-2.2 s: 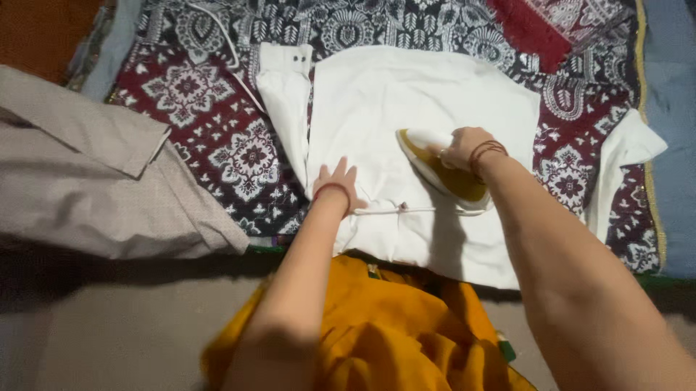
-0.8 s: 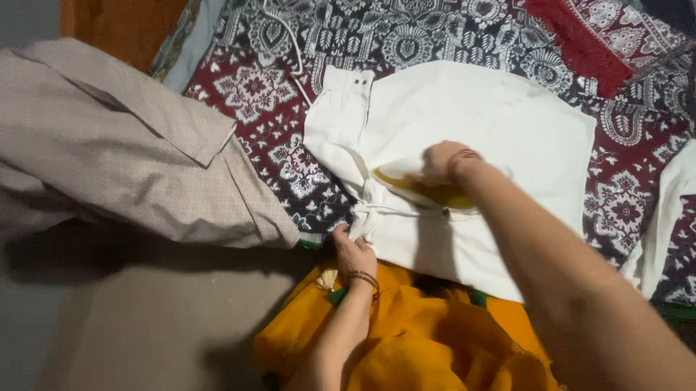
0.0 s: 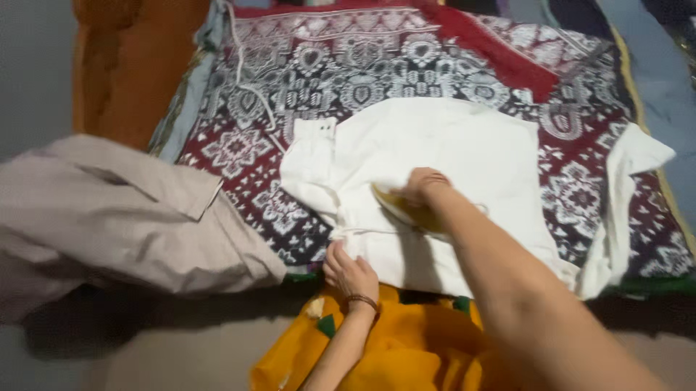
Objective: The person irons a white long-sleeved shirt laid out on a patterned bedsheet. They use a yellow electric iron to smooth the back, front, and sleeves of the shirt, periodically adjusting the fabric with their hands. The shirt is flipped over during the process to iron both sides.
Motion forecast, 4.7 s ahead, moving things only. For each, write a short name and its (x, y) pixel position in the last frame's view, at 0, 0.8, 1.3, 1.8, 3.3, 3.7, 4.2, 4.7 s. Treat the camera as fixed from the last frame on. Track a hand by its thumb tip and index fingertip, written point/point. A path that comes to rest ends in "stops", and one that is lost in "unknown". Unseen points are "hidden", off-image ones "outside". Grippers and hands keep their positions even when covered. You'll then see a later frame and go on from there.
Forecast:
yellow and white electric iron: (413, 206) (367, 174) (248, 171) (241, 168) (230, 174) stops
white long-sleeved shirt: (435, 190) (435, 190) (435, 190) (435, 190) (433, 137) (429, 157) (439, 177) (447, 177)
left hand: (359, 258)/(341, 242) (370, 158)/(348, 145) (228, 169)/(229, 161) (243, 160)/(245, 155) (367, 163)/(373, 156) (372, 211)/(373, 213) (361, 194)/(329, 195) (290, 199)/(273, 195)
right hand: (390, 195)/(419, 190) (433, 233)/(455, 217) (414, 263)/(452, 220) (411, 260)/(449, 219) (453, 216)/(445, 189) (510, 233)/(494, 216) (406, 289)/(410, 240) (418, 270)/(411, 265)

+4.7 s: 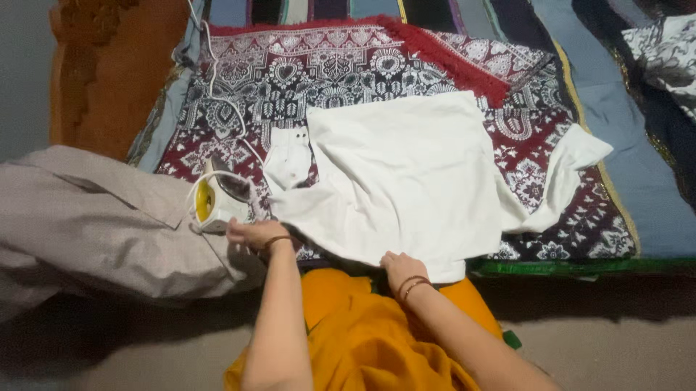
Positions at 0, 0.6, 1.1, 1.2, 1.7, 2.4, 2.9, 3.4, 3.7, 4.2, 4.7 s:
yellow and white electric iron: (220, 200) (220, 200) (220, 200) (220, 200) (220, 200) (220, 200) (205, 194) (208, 193) (216, 198) (225, 192) (317, 187)
white long-sleeved shirt: (405, 182) (395, 187) (392, 182) (390, 181) (380, 185) (385, 178) stops
left hand: (267, 218)/(251, 216) (327, 236)/(306, 225) (314, 214)/(306, 204) (312, 204)/(299, 197) (335, 195)/(324, 179) (320, 209)/(309, 199) (224, 204)/(193, 192) (223, 233)/(232, 228) (201, 218)/(201, 215) (217, 188)/(201, 186) (302, 180)/(296, 166)
right hand: (391, 271)/(385, 268) (485, 229)/(504, 219) (490, 209)/(502, 196) (487, 206)/(500, 197) (425, 205)/(437, 195) (365, 231)/(384, 207) (261, 237)/(259, 201) (247, 210)/(231, 195) (257, 238)/(250, 229) (267, 261)/(254, 243) (342, 237)/(351, 220)

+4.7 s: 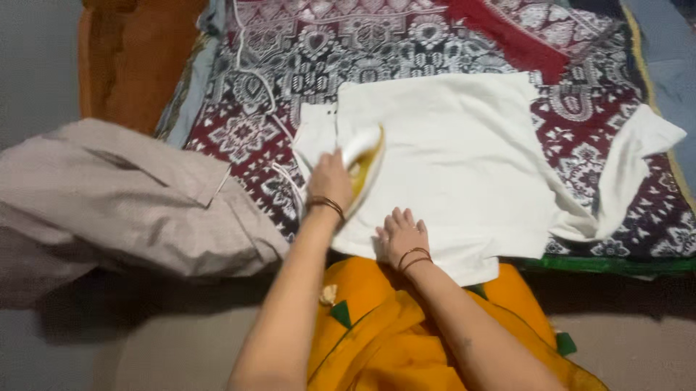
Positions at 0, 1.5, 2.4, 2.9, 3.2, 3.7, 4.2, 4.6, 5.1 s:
yellow and white electric iron: (357, 176) (396, 177) (377, 185) (385, 176) (379, 161) (373, 161) (371, 176) (373, 148) (404, 170)
left hand: (341, 168)/(335, 151) (393, 169)/(384, 156) (374, 181)/(361, 162) (384, 163)/(377, 161) (380, 147)/(380, 154) (373, 151)/(370, 151) (372, 166)/(369, 164) (375, 134)/(372, 137) (401, 159)/(402, 157)
right hand: (381, 232)/(390, 212) (439, 210)/(460, 195) (435, 211)/(455, 196) (391, 163)/(388, 171) (382, 142)/(381, 154) (376, 146)/(370, 157) (375, 161)/(372, 178) (377, 128)/(374, 144) (403, 154)/(411, 152)

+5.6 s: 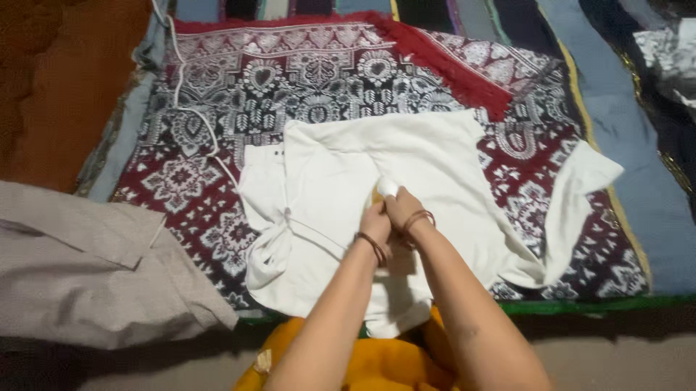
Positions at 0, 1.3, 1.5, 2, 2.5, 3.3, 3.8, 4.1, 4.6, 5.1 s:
yellow and white electric iron: (389, 215) (432, 183) (436, 187) (466, 194) (473, 214) (448, 178) (437, 194) (443, 166) (404, 200) (370, 194)
left hand: (389, 209)/(397, 202) (431, 174)/(435, 168) (437, 180)/(443, 175) (469, 186)/(475, 180) (467, 214)/(476, 204) (454, 168)/(456, 168) (402, 209)/(398, 189) (405, 210)/(393, 182) (345, 207)/(325, 181) (338, 224)/(322, 188)
right hand: (390, 197)/(397, 195) (429, 165)/(441, 165) (435, 172)/(448, 167) (471, 177)/(481, 176) (470, 197)/(485, 195) (451, 163)/(455, 163) (430, 169)/(448, 176) (432, 148)/(450, 154) (393, 189)/(416, 181) (358, 181)/(375, 176)

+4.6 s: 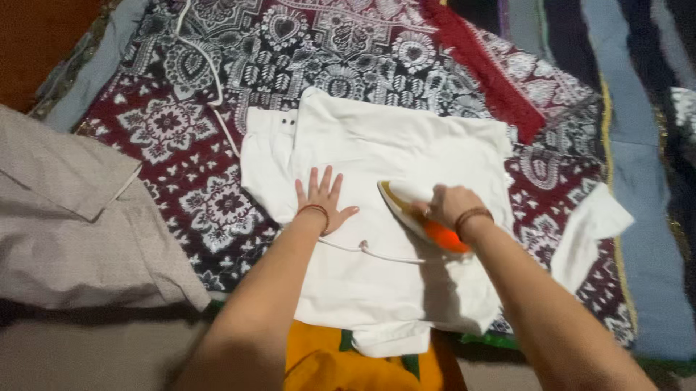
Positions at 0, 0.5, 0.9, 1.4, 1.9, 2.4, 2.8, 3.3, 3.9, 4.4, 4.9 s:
yellow and white electric iron: (424, 217) (389, 202) (389, 203) (353, 215) (329, 197) (382, 237) (410, 246) (422, 240) (332, 263) (441, 269) (490, 254)
left hand: (357, 210)/(339, 174) (346, 228)/(333, 181) (327, 227)/(309, 174) (313, 237)/(298, 183) (314, 234)/(293, 184) (329, 259)/(321, 239) (323, 301)/(337, 262) (287, 303)/(298, 296) (261, 320)/(279, 311) (335, 299)/(334, 248) (325, 304)/(338, 240)
right hand: (416, 203)/(440, 199) (379, 186)/(397, 183) (376, 184)/(399, 182) (346, 200)/(357, 197) (319, 182)/(336, 179) (374, 228)/(386, 220) (401, 231)/(422, 234) (415, 221)/(426, 231) (323, 249)/(332, 254) (439, 246)/(449, 254) (489, 236)/(487, 249)

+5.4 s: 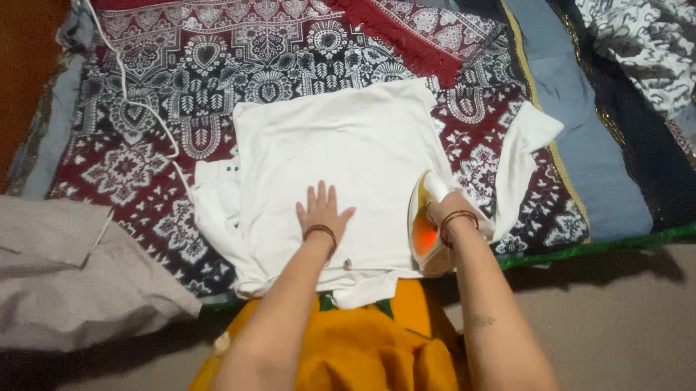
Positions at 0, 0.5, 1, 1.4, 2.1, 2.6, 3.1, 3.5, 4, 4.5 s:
yellow and white electric iron: (434, 223) (431, 151) (419, 194) (409, 169) (388, 160) (430, 182) (438, 198) (422, 151) (399, 190) (376, 171)
right hand: (430, 200)/(441, 203) (425, 132)/(430, 143) (414, 176)/(421, 190) (404, 152)/(409, 163) (381, 147)/(393, 158) (429, 160)/(433, 173) (433, 176)/(437, 189) (419, 131)/(422, 142) (390, 179)/(398, 191) (366, 157)/(381, 162)

